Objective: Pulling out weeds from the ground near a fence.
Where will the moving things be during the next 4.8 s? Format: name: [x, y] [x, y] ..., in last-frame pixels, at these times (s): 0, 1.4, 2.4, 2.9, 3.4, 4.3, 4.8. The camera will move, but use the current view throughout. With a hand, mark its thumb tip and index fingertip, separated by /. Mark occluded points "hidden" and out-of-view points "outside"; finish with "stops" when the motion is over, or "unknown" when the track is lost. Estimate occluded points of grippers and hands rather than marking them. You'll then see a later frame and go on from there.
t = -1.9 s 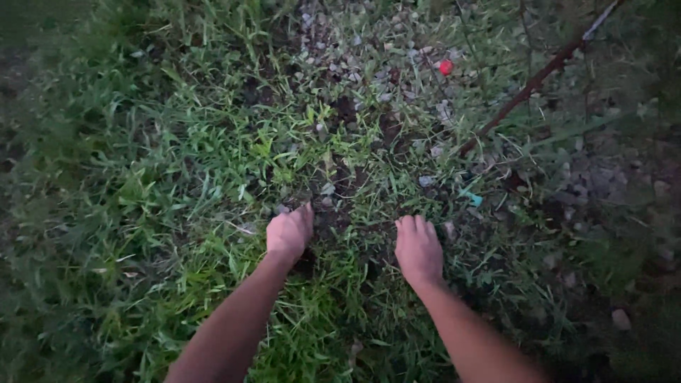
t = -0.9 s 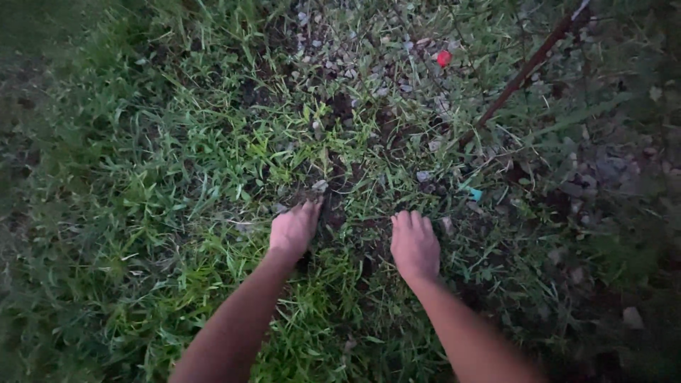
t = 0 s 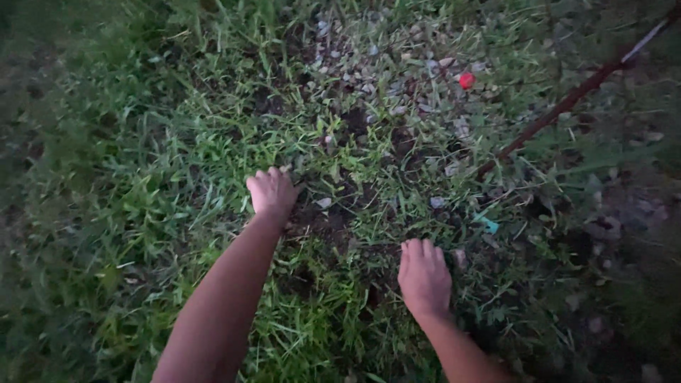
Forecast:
small leafy weed tuft: [277, 170] [370, 220] hidden hidden hidden hidden hidden
small green grass tuft: hidden [378, 166] [392, 162] [411, 191] hidden hidden hidden
left hand: [288, 185]/[279, 180] [353, 238]/[351, 219] [395, 172]/[374, 164] [394, 214]/[392, 210] [369, 176]/[346, 158] [343, 210]/[337, 188] [271, 175]/[260, 161]

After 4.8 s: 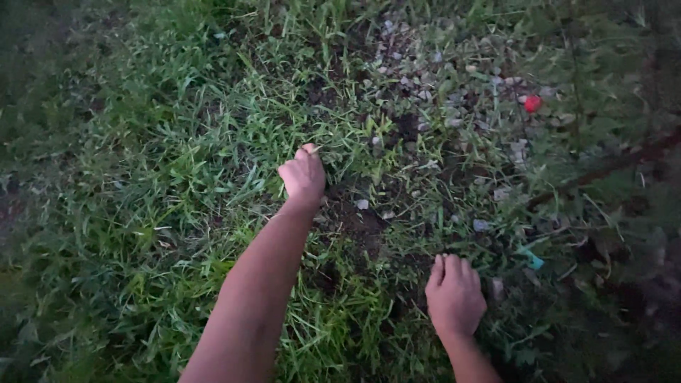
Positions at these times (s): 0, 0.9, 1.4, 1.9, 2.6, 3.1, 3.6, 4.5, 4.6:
weed clump with soil on its roots: hidden hidden [268, 129] [285, 143] [261, 187] [240, 184] [235, 184] [228, 189] [230, 192]
left hand: [311, 163]/[302, 147] [308, 189]/[300, 177] [271, 138]/[259, 122] [263, 135]/[262, 140] [244, 198]/[239, 192] [230, 196]/[231, 201] [227, 191]/[233, 188] [230, 191]/[236, 180] [233, 189]/[240, 183]
right hand: [437, 258]/[447, 265] [435, 258]/[443, 264] [435, 258]/[444, 266] [435, 259]/[445, 264] [412, 250]/[428, 250] [270, 177]/[258, 133] [282, 143]/[281, 138] [236, 104]/[244, 89] [240, 96]/[253, 102]

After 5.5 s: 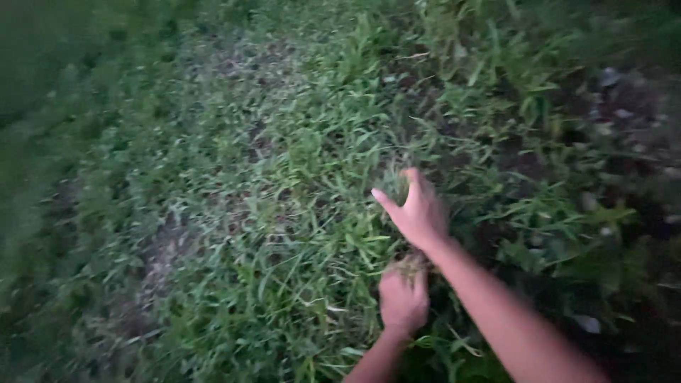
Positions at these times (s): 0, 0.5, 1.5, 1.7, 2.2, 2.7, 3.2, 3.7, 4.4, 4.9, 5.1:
bunch of grass with pale stems: [398, 181] [397, 171] [427, 263] [423, 260] [420, 263] [423, 264] [422, 262] [425, 267] [406, 329] [403, 344] [411, 365]
handful of leafy green weeds: hidden hidden [357, 210] [362, 217] [375, 234] [373, 212] [391, 212] [390, 266] [343, 298] [340, 341] [343, 328]
left hand: [419, 269]/[415, 260] [419, 272]/[420, 259] [386, 230]/[356, 201] [386, 228]/[350, 228] [377, 260]/[371, 261] [383, 220]/[362, 199] [387, 235]/[385, 235] [366, 283]/[361, 277] [356, 332]/[351, 332] [368, 378]/[342, 366] [360, 365]/[349, 363]
right hand: [383, 191]/[405, 175] [375, 185]/[392, 181] [414, 276]/[428, 300] [411, 277]/[421, 281] [413, 281]/[423, 284] [414, 281]/[425, 286] [414, 282]/[426, 287] [415, 299]/[430, 274] [390, 372]/[398, 358] outside outside

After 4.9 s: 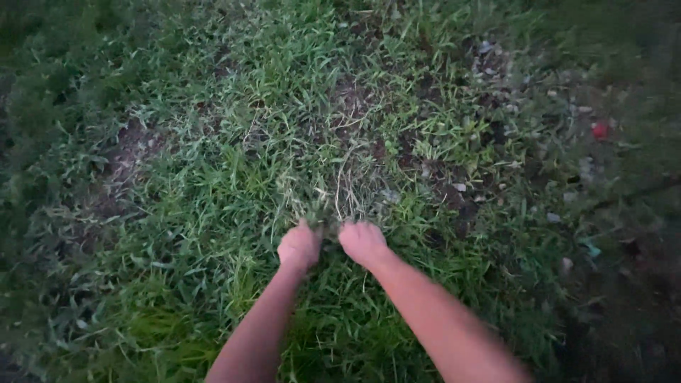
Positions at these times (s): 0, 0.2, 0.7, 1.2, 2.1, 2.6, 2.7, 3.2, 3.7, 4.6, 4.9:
bunch of grass with pale stems: [349, 202] [354, 213] [430, 239] [377, 143] hidden hidden hidden hidden hidden hidden hidden
handful of leafy green weeds: [302, 206] [301, 207] [383, 229] [350, 138] hidden hidden hidden hidden hidden hidden hidden
weed clump with dark muddy roots: hidden hidden hidden hidden hidden hidden hidden [420, 228] [406, 232] [374, 233] hidden
left hand: [324, 227]/[302, 229] [314, 231]/[304, 236] [408, 261]/[391, 271] [371, 166]/[357, 162] [621, 213]/[586, 212] [440, 224]/[428, 220] [428, 222]/[420, 215] [416, 228]/[419, 227] [419, 220]/[411, 242] [368, 198]/[374, 219] [435, 199]/[408, 183]
right hand: [350, 237]/[350, 235] [352, 250]/[352, 248] [421, 267]/[427, 284] [384, 169]/[393, 181] [648, 333]/[619, 309] [430, 325]/[460, 269] [404, 290]/[434, 251] [420, 258]/[409, 274] [456, 271]/[434, 283] [426, 232]/[432, 237] [443, 230]/[446, 234]

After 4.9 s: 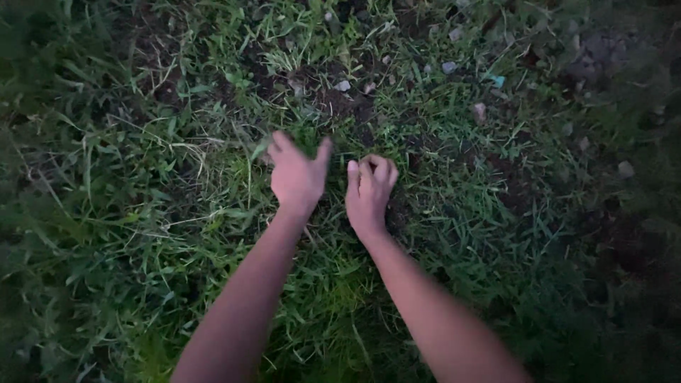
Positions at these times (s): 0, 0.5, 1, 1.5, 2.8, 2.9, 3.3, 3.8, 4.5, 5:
short green weed tuft: [302, 143] [319, 149] [286, 215] [234, 182] hidden hidden hidden hidden hidden hidden
left hand: [323, 133]/[283, 129] [325, 162]/[321, 164] [298, 209]/[295, 240] [251, 179]/[245, 195] [262, 160]/[229, 164] [248, 169]/[240, 166] [219, 176]/[222, 183] [189, 131]/[138, 138] [147, 250]/[141, 254] [106, 237]/[47, 268]
right hand: [352, 164]/[359, 164] [381, 146]/[373, 172] [323, 188]/[356, 171] [388, 164]/[388, 173] [283, 147]/[314, 121] [288, 144]/[309, 131] [289, 169]/[300, 165] [246, 126]/[265, 110] [209, 226]/[229, 195] [187, 231]/[193, 225]

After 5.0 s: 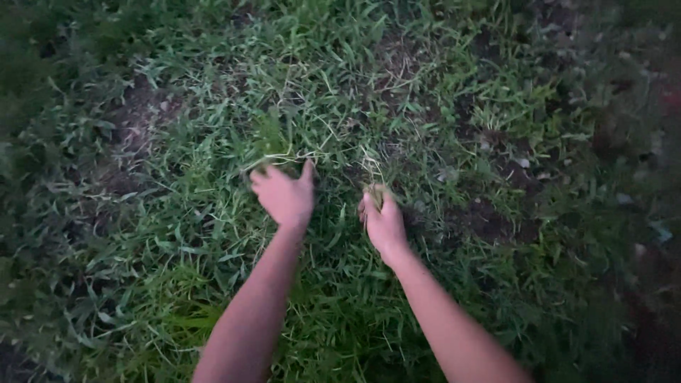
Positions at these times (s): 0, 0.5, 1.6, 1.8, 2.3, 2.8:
grass clump with long pale runners: [281, 151] [289, 144] [316, 148] [300, 170] [336, 190] [380, 214]
left hand: [308, 164]/[261, 162] [307, 149]/[281, 129] [296, 155]/[305, 160] [300, 186]/[302, 189] [345, 218]/[340, 203] [371, 196]/[361, 216]
right hand: [366, 194]/[366, 192] [365, 224]/[383, 204] [357, 229]/[375, 200] [360, 227]/[376, 201] [358, 236]/[375, 211] [354, 256]/[361, 263]

